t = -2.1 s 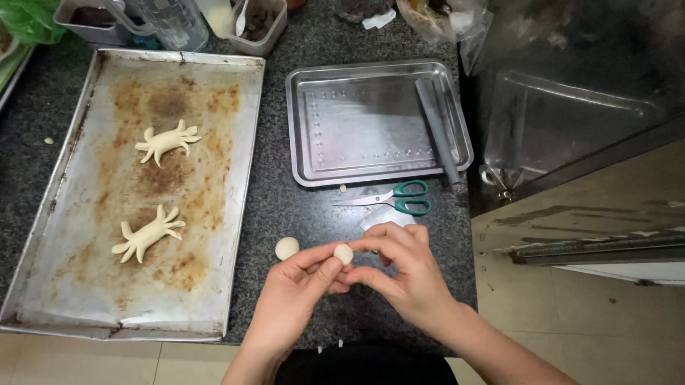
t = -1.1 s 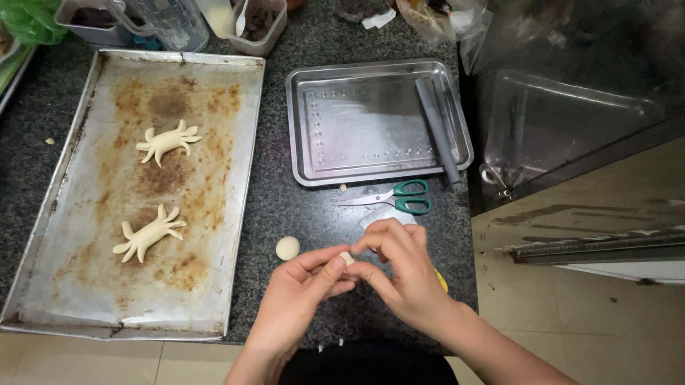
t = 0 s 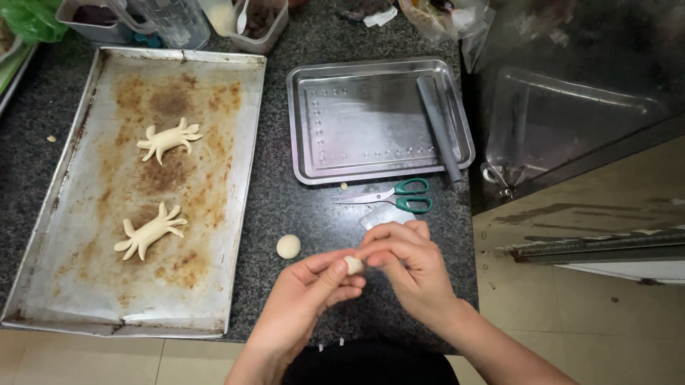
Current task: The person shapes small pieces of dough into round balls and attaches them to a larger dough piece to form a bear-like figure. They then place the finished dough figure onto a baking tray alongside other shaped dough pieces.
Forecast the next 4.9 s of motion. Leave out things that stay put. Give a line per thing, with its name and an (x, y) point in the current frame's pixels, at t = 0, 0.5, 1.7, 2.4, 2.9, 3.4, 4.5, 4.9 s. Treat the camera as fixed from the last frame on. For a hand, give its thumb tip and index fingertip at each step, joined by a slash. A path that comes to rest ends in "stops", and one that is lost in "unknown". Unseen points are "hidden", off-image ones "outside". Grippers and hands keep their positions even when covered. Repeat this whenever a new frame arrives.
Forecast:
left hand: (344, 266)/(358, 254) (347, 269)/(345, 249) (347, 267)/(349, 247) (345, 266)/(342, 242) (342, 276)/(343, 251) stops
right hand: (371, 252)/(359, 259) (356, 259)/(351, 257) (354, 264)/(356, 251) (360, 260)/(358, 255) (354, 265)/(356, 266) (356, 265)/(359, 265) (357, 263)/(362, 252) (360, 260)/(361, 259)

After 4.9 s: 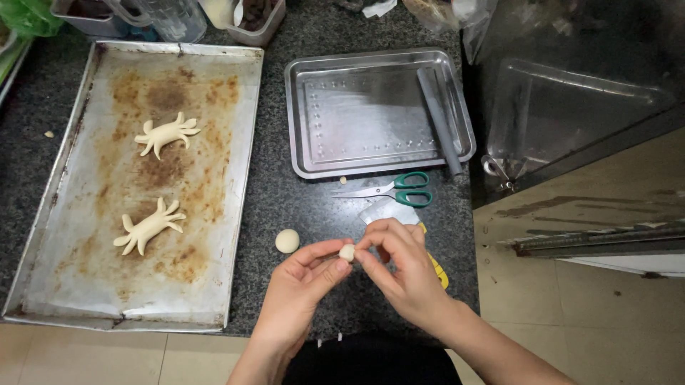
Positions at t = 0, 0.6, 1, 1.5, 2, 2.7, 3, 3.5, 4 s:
small dough ball: (347, 252) (343, 253) (345, 255) (340, 256) (337, 258) (274, 259) (258, 264) (274, 239) (281, 239)
left hand: (347, 267)/(344, 245) (342, 263)/(341, 239) (344, 266)/(340, 241) (338, 269)/(337, 245) (334, 265)/(336, 247) (278, 270)/(272, 254) (260, 267)/(256, 255) (275, 242)/(274, 223) (280, 241)/(281, 221)
right hand: (357, 255)/(359, 254) (357, 264)/(352, 252) (355, 261)/(357, 258) (350, 265)/(351, 250) (353, 260)/(343, 250) (355, 258)/(350, 238) (354, 275)/(349, 262) (370, 272)/(364, 262) (370, 261)/(364, 250)

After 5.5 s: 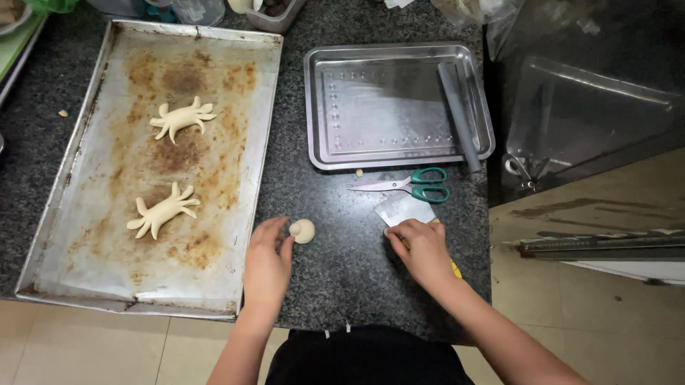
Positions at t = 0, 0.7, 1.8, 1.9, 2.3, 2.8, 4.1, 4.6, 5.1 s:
small dough ball: (387, 232) (359, 265) (357, 261) (362, 256) hidden hidden hidden hidden hidden
left hand: (290, 238)/(287, 219) (353, 263)/(353, 249) (353, 267)/(357, 257) (362, 258)/(362, 252) (325, 281)/(330, 275) (275, 278)/(280, 270) (274, 274)/(278, 263) (280, 272)/(284, 261) (284, 271)/(287, 262)
right hand: (389, 238)/(387, 232) (358, 274)/(349, 251) (369, 254)/(358, 239) (369, 253)/(364, 235) (366, 265)/(358, 235) (371, 271)/(341, 240) (355, 238)/(326, 203) (341, 268)/(308, 249) (364, 262)/(328, 242)

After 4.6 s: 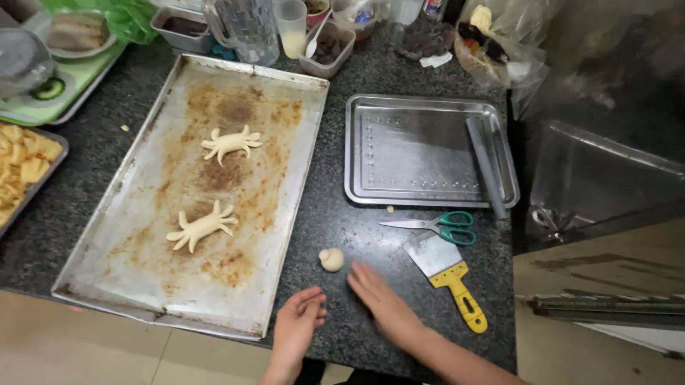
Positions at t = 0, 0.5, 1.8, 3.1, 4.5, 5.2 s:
small dough ball: hidden hidden (420, 292) (419, 303) (400, 272) (395, 255)
green-handled scissors: (433, 226) (433, 226) (433, 226) (433, 226) (448, 243) (427, 282)
left hand: (316, 300)/(319, 290) (320, 300)/(322, 292) (419, 303)/(415, 287) (421, 309)/(418, 293) (398, 276)/(398, 263) (391, 264)/(389, 247)
right hand: (376, 302)/(348, 279) (397, 299)/(366, 275) (432, 297)/(425, 281) (417, 312)/(421, 298) (479, 260)/(463, 238) (453, 317)/(449, 272)

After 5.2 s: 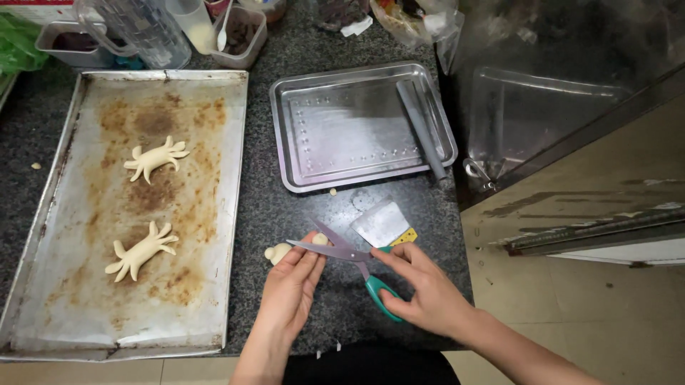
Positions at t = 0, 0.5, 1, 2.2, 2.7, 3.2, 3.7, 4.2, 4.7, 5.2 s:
small dough ball: (320, 241) (317, 241) (310, 249) (330, 275) (328, 265) (330, 268) (331, 267) (335, 274) (336, 271) (343, 264)
green-handled scissors: (360, 260) (362, 263) (373, 226) stops
left hand: (315, 251)/(316, 234) (312, 253)/(312, 236) (303, 257)/(306, 241) (333, 277)/(341, 266) (329, 280)/(326, 255) (333, 280)/(333, 258) (334, 277)/(333, 257) (332, 276)/(342, 264) (329, 275)/(341, 264) (341, 281)/(345, 254)
right hand: (382, 290)/(371, 247) (390, 288)/(372, 253) (393, 246)/(385, 230) (338, 273)/(336, 274) (338, 278)/(329, 256) (336, 270)/(338, 267) (341, 267)/(343, 268) (343, 270)/(343, 270) (341, 272)/(349, 265) (350, 260)/(355, 265)

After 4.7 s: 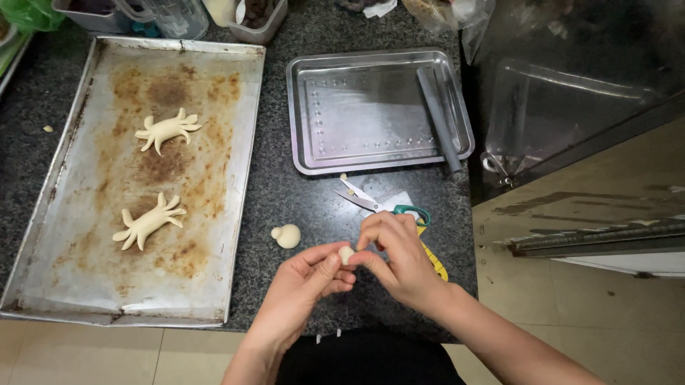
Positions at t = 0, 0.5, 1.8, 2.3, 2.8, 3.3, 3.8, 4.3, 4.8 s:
left hand: (339, 258)/(351, 248) (351, 264)/(356, 239) (344, 252)/(358, 245) (346, 251)/(364, 254) (348, 259)/(355, 243) (340, 251)/(347, 242) (345, 261)/(351, 245) (344, 263)/(340, 242) (344, 263)/(344, 245)
right hand: (352, 255)/(360, 249) (361, 244)/(366, 250) (358, 250)/(363, 245) (360, 249)/(360, 252) (356, 251)/(351, 244) (355, 257)/(351, 240) (353, 262)/(350, 246) (352, 265)/(345, 247) (354, 258)/(351, 248)

